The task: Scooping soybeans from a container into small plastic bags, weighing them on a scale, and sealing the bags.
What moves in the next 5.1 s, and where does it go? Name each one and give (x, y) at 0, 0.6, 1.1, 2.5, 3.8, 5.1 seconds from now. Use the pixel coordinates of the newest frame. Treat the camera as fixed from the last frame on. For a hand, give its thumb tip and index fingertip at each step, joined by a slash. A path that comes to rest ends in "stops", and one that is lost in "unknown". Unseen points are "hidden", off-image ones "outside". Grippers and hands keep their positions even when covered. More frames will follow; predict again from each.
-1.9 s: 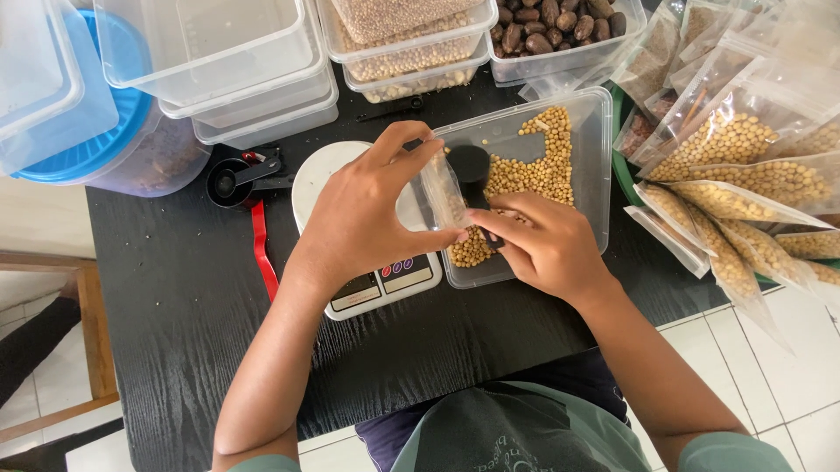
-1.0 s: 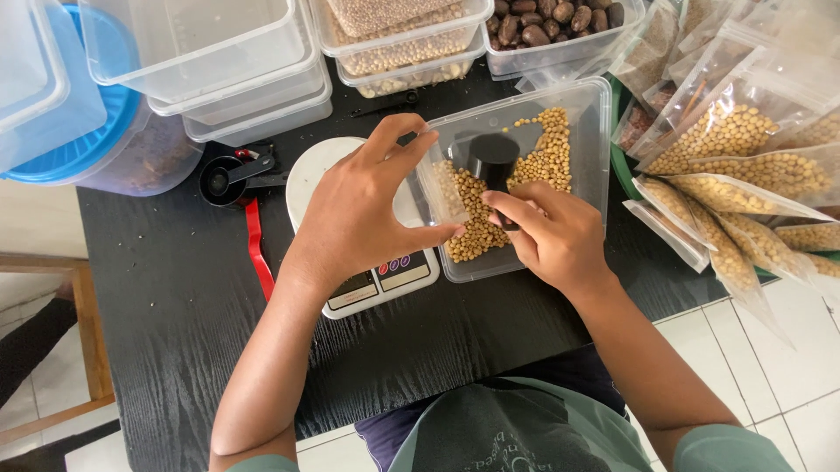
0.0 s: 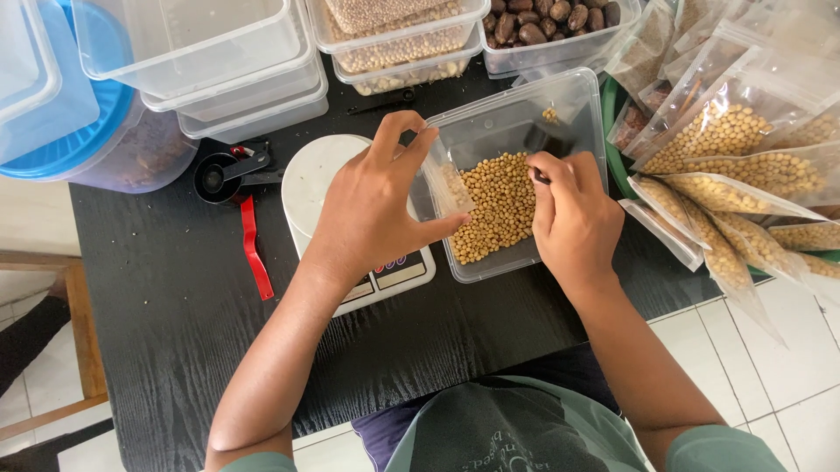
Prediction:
black measuring scoop: (547, 146) (543, 159) (539, 182) (506, 169) (500, 152) (504, 157)
small clear zip bag: (446, 187) (450, 184) (449, 184) (423, 168) (449, 185) (453, 181)
clear plastic tub of soybeans: (514, 174) (514, 174) (514, 174) (492, 166) stops
left hand: (470, 217)/(432, 140) (473, 212)/(433, 134) (473, 210)/(431, 131) (449, 200)/(413, 107) (470, 207)/(453, 144) (478, 197)/(456, 130)
right hand: (547, 172)/(533, 163) (536, 172)/(534, 172) (529, 184)/(530, 188) (524, 139)/(513, 151) (530, 130)/(514, 133) (514, 172)/(511, 159)

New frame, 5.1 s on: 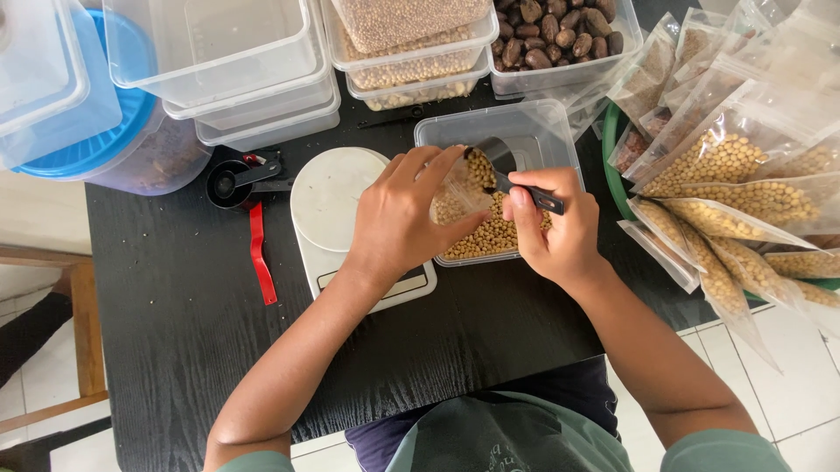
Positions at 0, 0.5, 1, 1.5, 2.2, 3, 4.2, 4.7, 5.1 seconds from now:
black measuring scoop: (507, 177) (499, 173) (491, 174) (535, 153) (508, 159) (522, 148) (492, 204) (500, 194) (506, 189)
small clear zip bag: (457, 198) (454, 189) (445, 192) (431, 178) (415, 184) (422, 226) (429, 221) stops
clear plastic tub of soybeans: (499, 182) (499, 182) (499, 182) (499, 182) (499, 182) (499, 182) (511, 167) (507, 175) (504, 172)
left hand: (480, 214)/(461, 150) (485, 205)/(456, 138) (487, 202)/(452, 135) (469, 180)/(448, 127) (454, 175)/(389, 89) (475, 209)/(437, 168) (477, 215)/(436, 148) (480, 215)/(436, 153) (474, 211)/(430, 148)
right hand: (516, 191)/(513, 179) (522, 202)/(517, 184) (522, 218)/(510, 199) (569, 195)/(557, 174) (519, 167)/(518, 159) (522, 170)/(521, 163) (487, 206)/(483, 208) (495, 193)/(504, 222) (523, 165)/(502, 174)

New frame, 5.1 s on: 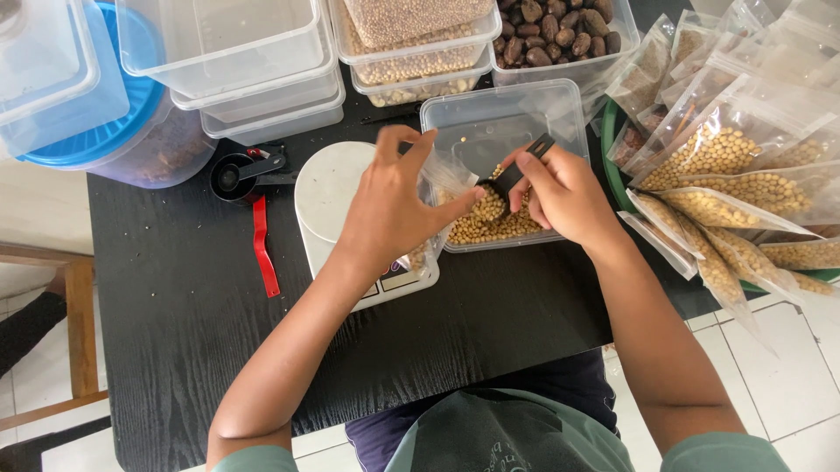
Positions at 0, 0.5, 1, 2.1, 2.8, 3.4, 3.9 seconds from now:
black measuring scoop: (508, 181) (525, 160) (520, 161) (516, 172) (500, 163) (521, 157) (480, 186)
small clear zip bag: (434, 206) (450, 192) (461, 197) (460, 196) (457, 183) (423, 162) (340, 200)
left hand: (477, 200)/(434, 139) (466, 215)/(457, 145) (483, 216)/(475, 142) (489, 213)/(472, 136) (488, 195)/(456, 117) (469, 174)/(422, 85) (215, 147)/(325, 124)
right hand: (525, 156)/(505, 166) (562, 134)/(537, 140) (553, 143)/(532, 147) (527, 170)/(519, 166) (516, 195)/(501, 178) (541, 165)/(526, 152) (485, 188)/(482, 180)

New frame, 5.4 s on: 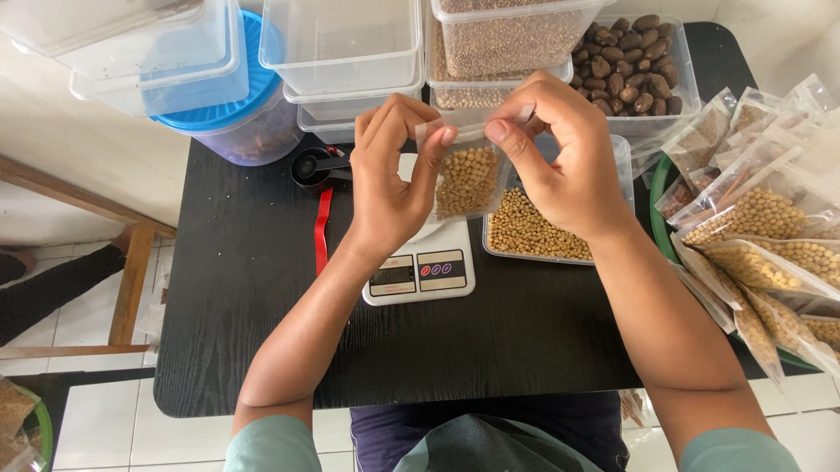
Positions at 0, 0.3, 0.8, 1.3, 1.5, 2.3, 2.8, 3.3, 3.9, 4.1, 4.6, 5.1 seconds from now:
small clear zip bag: (467, 168) (468, 178) (462, 177) (455, 170) (432, 175) (398, 182) (397, 181) (397, 181) (398, 189) stops
left hand: (448, 129)/(432, 151) (448, 133)/(434, 154) (455, 134)/(433, 158) (449, 151)/(452, 153) (429, 156)/(424, 157) (403, 238)/(400, 210) (400, 230)/(398, 205) (399, 228)/(396, 204) (374, 202)/(374, 199) (374, 203)/(374, 205) (379, 208)/(377, 210) (380, 210)/(377, 214)
right hand: (490, 124)/(490, 133) (486, 144)/(489, 146) (474, 145)/(473, 146) (483, 140)/(489, 142) (466, 152)/(462, 144) (445, 231)/(426, 207) (444, 238)/(422, 205) (442, 237)/(421, 202) (453, 238)/(442, 201) stops

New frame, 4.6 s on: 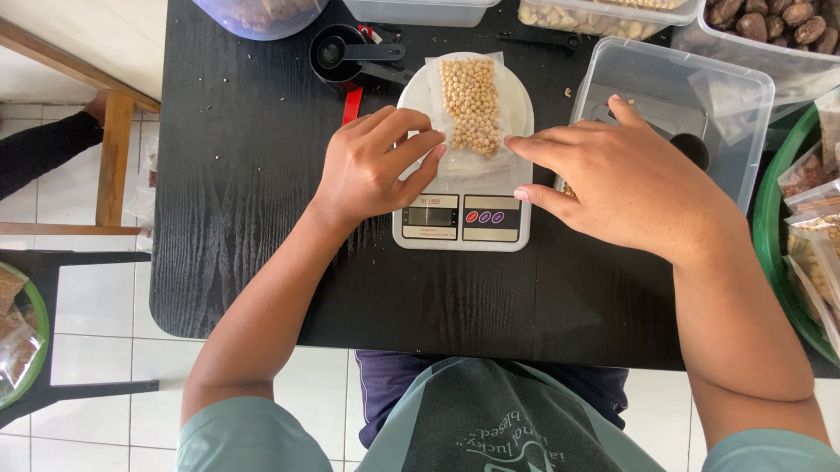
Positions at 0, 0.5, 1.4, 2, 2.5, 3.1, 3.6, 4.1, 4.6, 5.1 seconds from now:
small clear zip bag: (470, 115) (470, 115) (470, 115) (466, 107) (565, 247) (706, 189) (654, 81) (633, 132) (608, 136) (578, 118)
left hand: (439, 138)/(436, 140) (439, 140)/(434, 145) (443, 144)/(437, 139) (431, 143)/(430, 142) (443, 179)/(450, 122) (723, 232)/(761, 49) (654, 143)/outside (632, 209)/(680, 20) (623, 202)/(659, 50) (623, 185)/(651, 43)
right hand: (524, 196)/(513, 144) (523, 196)/(513, 143) (507, 190)/(488, 155) (493, 181)/(491, 164) (586, 158)/(592, 157) (745, 122)/(771, 63) (679, 85)/(699, 18) (633, 137)/(652, 120) (631, 133)/(644, 145) (642, 125)/(646, 143)

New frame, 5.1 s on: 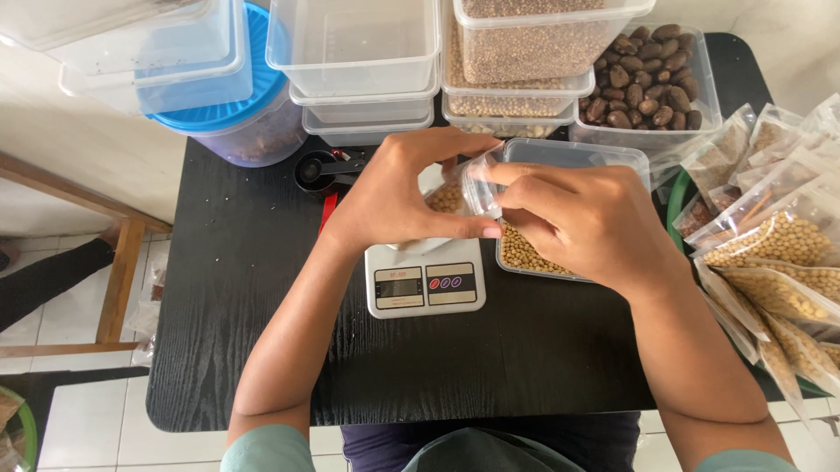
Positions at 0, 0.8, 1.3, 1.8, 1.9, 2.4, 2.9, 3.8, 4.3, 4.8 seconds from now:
black measuring scoop: (558, 201) (558, 201) (558, 201) (561, 221) (558, 224) (567, 222) (577, 187) (553, 207) (555, 209) (580, 186)
small clear zip bag: (455, 194) (485, 179) (485, 185) (490, 194) (492, 195) (495, 196) (493, 202) (500, 216) (506, 218) (507, 203)
left hand: (499, 234)/(498, 146) (518, 206)/(512, 159) (523, 177)/(506, 183) (536, 185)/(505, 169) (538, 187)/(505, 170) (536, 187)/(507, 170) (544, 192)/(513, 175) (547, 199)/(516, 187) (549, 211)/(517, 184) (551, 220)/(523, 169)
right hand: (513, 194)/(514, 206) (528, 188)/(499, 157) (561, 152)/(564, 158) (552, 213)/(549, 192) (555, 220)/(548, 208) (566, 231)/(546, 217) (578, 178)/(586, 182) (539, 212)/(536, 201) (553, 193)/(551, 205) (605, 162)/(596, 171)

